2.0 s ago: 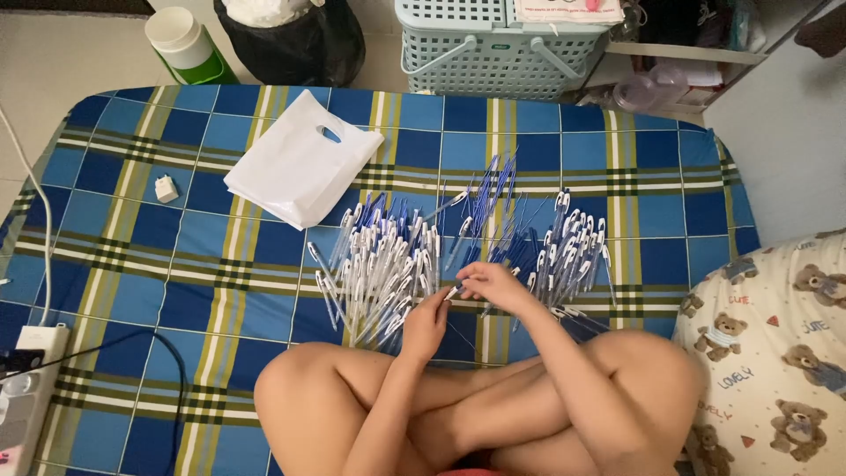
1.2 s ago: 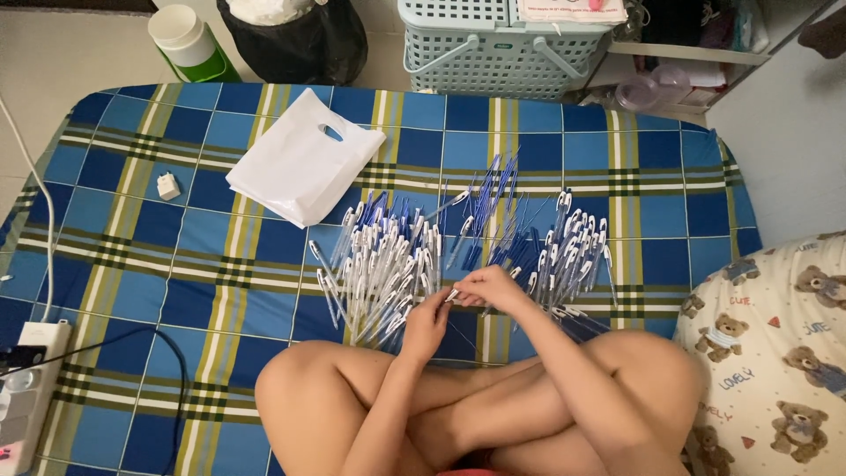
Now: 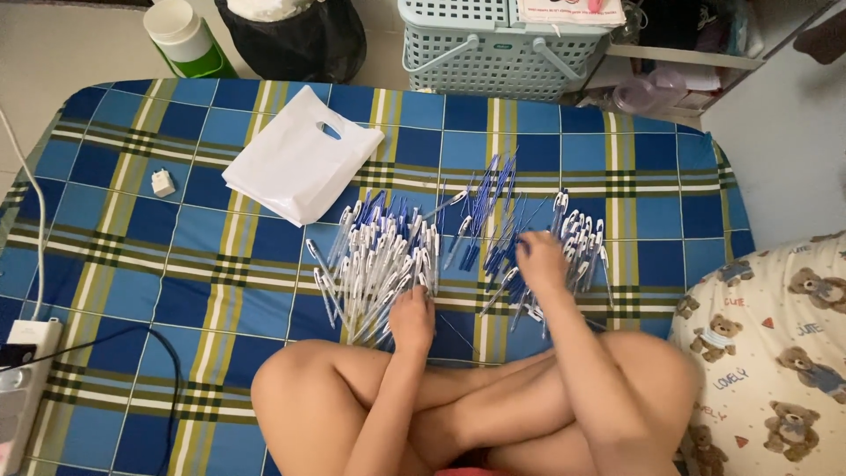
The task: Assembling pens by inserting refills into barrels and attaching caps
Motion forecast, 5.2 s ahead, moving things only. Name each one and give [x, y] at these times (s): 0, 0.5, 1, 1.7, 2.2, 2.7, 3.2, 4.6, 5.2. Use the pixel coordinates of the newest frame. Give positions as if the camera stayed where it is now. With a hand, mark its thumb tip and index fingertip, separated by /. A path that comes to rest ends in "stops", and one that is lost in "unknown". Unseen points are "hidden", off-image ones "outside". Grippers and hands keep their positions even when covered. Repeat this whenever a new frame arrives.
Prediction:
blue pen refill: hidden hidden hidden hidden hidden [508, 252] [496, 251] [470, 260] [475, 256]
left hand: [430, 298]/[425, 291] [428, 294]/[421, 290] [440, 295]/[439, 280] [443, 301]/[445, 287] [441, 300]/[441, 284] [441, 298]/[443, 284] [444, 299]/[447, 288] [433, 297]/[433, 284] [431, 296]/[434, 285]
right hand: [518, 247]/[519, 238] [486, 245]/[488, 246] [483, 247]/[492, 255] [469, 251]/[471, 256] [451, 274]/[451, 275] [496, 260]/[499, 262] [482, 267]/[488, 271] [456, 267]/[456, 258] [456, 258]/[457, 262]

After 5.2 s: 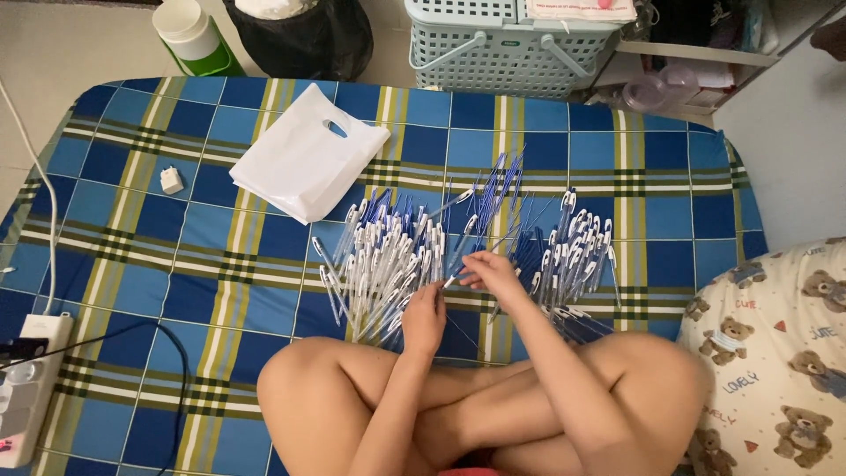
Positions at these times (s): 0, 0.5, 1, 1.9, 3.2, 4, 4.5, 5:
blue pen refill: [484, 255] [483, 258] [471, 273] hidden hidden hidden hidden hidden
left hand: [439, 295]/[442, 284] [439, 296]/[443, 285] [437, 294]/[441, 285] [443, 296]/[447, 287] [456, 300]/[457, 288] [454, 299]/[456, 290] [453, 299]/[456, 290] [439, 293]/[440, 287]
right hand: [464, 258]/[465, 261] [464, 263]/[468, 275] [461, 272]/[464, 277] [453, 275]/[461, 287] [552, 257]/[571, 245] [515, 262]/[524, 273] [564, 256]/[584, 264] [485, 253]/[487, 251]

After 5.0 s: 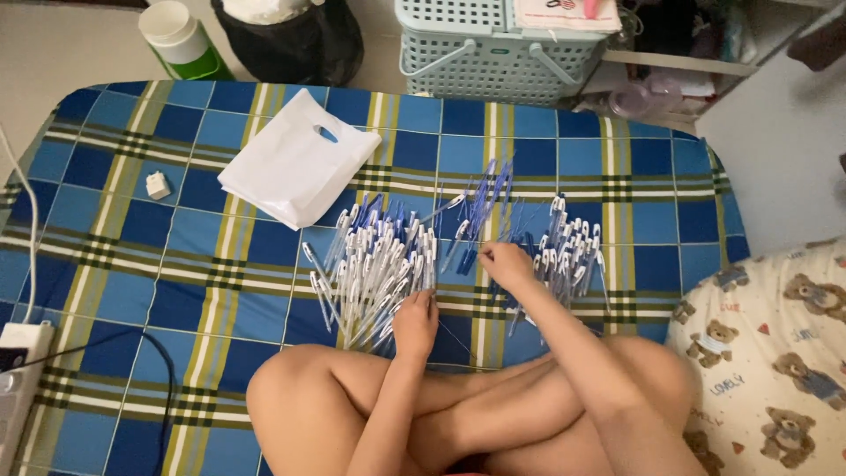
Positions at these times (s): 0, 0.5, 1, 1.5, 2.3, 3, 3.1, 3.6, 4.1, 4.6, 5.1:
clear pen barrel with white clip: [514, 321] [514, 321] [514, 321] [514, 321] [456, 290] [462, 300] stops
blue pen refill: hidden hidden hidden hidden hidden hidden hidden [501, 259] [484, 265] [482, 270] [484, 278]
left hand: [432, 298]/[433, 293] [426, 297]/[426, 284] [432, 303]/[428, 290] [477, 332]/[462, 325] [452, 315]/[452, 303] [455, 319]/[454, 310] [453, 317]/[453, 307] [447, 313]/[448, 303] stops
right hand: [479, 258]/[480, 256] [466, 275]/[476, 274] [495, 241]/[503, 263] [492, 251]/[501, 267] [507, 255]/[506, 260] [481, 279]/[483, 279] [475, 286]/[477, 284] [497, 263]/[490, 260] [482, 273]/[477, 266] [486, 277]/[481, 270] [486, 279]/[477, 272]

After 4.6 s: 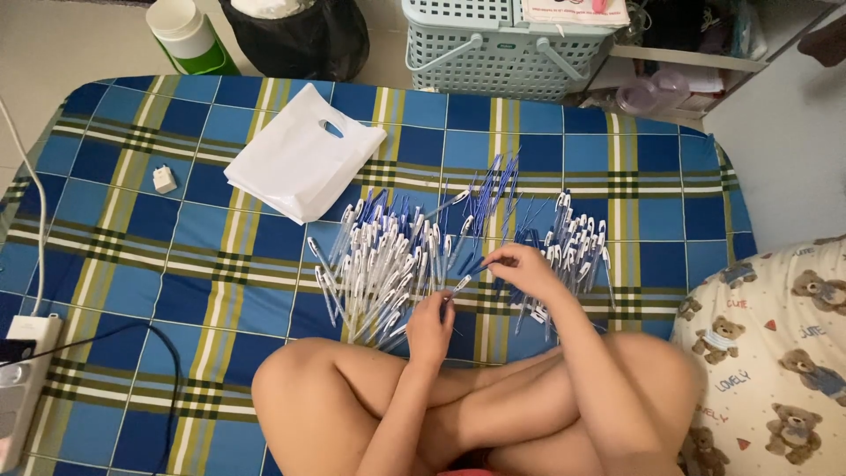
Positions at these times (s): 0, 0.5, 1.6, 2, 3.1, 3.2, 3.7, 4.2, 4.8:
left hand: [449, 301]/[450, 295] [450, 301]/[452, 296] [447, 299]/[451, 294] [446, 298]/[449, 294] [449, 299]/[453, 295] [449, 298]/[452, 294] [448, 299]/[452, 291] [456, 301]/[456, 292] [429, 293]/[430, 284]
right hand: [490, 272]/[485, 265] [490, 273]/[481, 266] [481, 276]/[477, 268] [481, 262]/[481, 271] [467, 271]/[469, 284] [467, 269]/[467, 280] [467, 267]/[469, 279] [456, 278]/[457, 268] [549, 244]/[571, 232]

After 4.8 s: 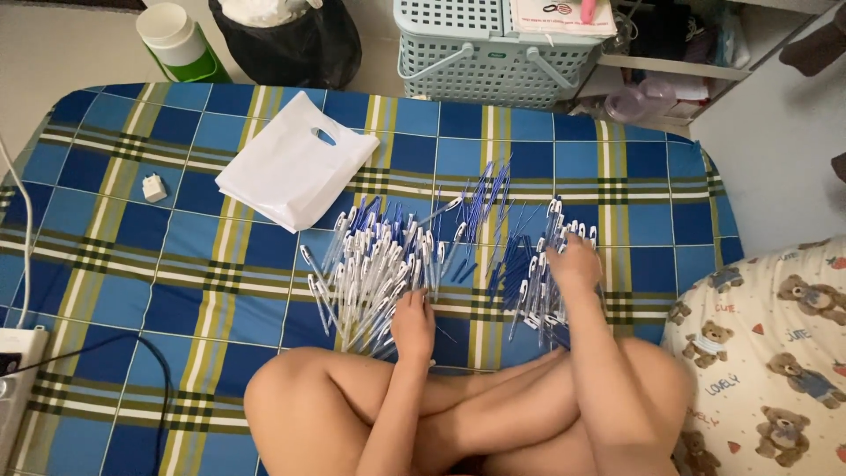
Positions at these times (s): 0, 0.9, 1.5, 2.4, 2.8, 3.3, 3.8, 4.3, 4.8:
left hand: [424, 300]/[425, 291] [426, 297]/[423, 286] [435, 300]/[441, 293] [443, 289]/[453, 288] [445, 289]/[456, 287] [444, 288]/[456, 285] [441, 286]/[452, 282] [449, 291]/[459, 288] [456, 296]/[461, 294]
right hand: [543, 250]/[564, 238] [485, 258]/[493, 265] [495, 254]/[490, 262] [489, 256]/[486, 262] [484, 259]/[481, 263] [467, 274]/[467, 277] [488, 242]/[485, 246] [504, 233]/[496, 235] [488, 240]/[487, 244]

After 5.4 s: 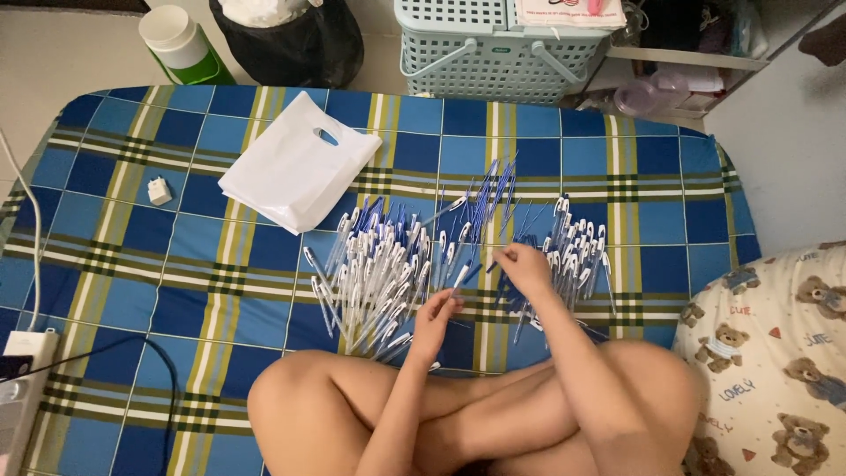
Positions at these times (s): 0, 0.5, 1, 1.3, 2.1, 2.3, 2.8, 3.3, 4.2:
blue pen refill: hidden [504, 254] [505, 250] [480, 255] [477, 257] [476, 260] [473, 266] hidden hidden
left hand: [453, 297]/[459, 288] [453, 295]/[455, 289] [451, 297]/[454, 291] [450, 296]/[454, 292] [449, 296]/[459, 294] [447, 295]/[457, 297] [447, 293]/[458, 308] [447, 294]/[457, 309] [449, 298]/[461, 299]
right hand: [490, 252]/[500, 257] [487, 260]/[497, 262] [488, 257]/[498, 258] [479, 253]/[478, 246] [475, 256]/[474, 251] [475, 256]/[472, 252] [476, 258]/[472, 253] [469, 264]/[462, 265] [465, 265]/[462, 271]

